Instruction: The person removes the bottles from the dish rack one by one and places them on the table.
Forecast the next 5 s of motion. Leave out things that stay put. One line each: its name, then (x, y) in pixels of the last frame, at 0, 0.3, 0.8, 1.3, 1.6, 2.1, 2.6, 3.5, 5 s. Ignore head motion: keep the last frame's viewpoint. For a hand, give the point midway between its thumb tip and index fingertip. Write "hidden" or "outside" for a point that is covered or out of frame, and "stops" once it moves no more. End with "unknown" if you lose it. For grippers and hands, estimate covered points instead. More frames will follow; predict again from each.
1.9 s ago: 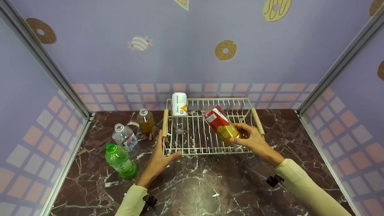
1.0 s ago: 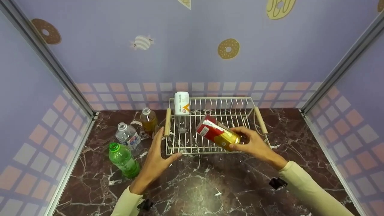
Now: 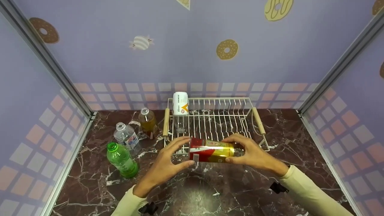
amber bottle with red and gold label: (214, 151) (212, 156) (212, 166) (212, 171) (212, 173) (213, 174) (210, 172) (203, 176) (204, 176)
left hand: (191, 149) (197, 153) (204, 162) (207, 168) (209, 171) (210, 174) (207, 174) (203, 175) (188, 165)
right hand: (222, 149) (222, 153) (218, 163) (216, 167) (214, 168) (213, 170) (213, 163) (216, 155) (218, 149)

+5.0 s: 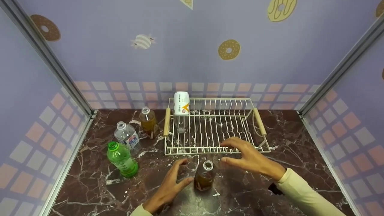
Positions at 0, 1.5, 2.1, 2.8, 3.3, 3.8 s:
left hand: (188, 165) (170, 140) (172, 138) stops
right hand: (219, 150) (222, 147) (219, 141) (207, 125) (200, 118) (196, 115)

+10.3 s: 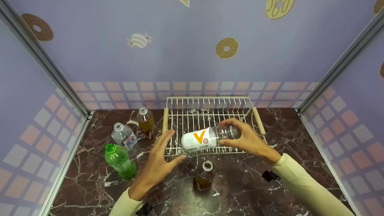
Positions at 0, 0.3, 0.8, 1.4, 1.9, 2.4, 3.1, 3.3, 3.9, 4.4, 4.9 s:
clear bottle with white label and orange V: (208, 138) (203, 140) (195, 148) (192, 152) (189, 156) (179, 159) (175, 170) stops
left hand: (178, 140) (181, 142) (185, 146) (186, 150) (189, 154) (179, 157) (176, 163) (177, 164) (167, 161) (163, 139) (169, 129)
right hand: (217, 133) (213, 134) (203, 140) (195, 147) (191, 151) (204, 141) (221, 140) (224, 142) (232, 142) (235, 133) (237, 129)

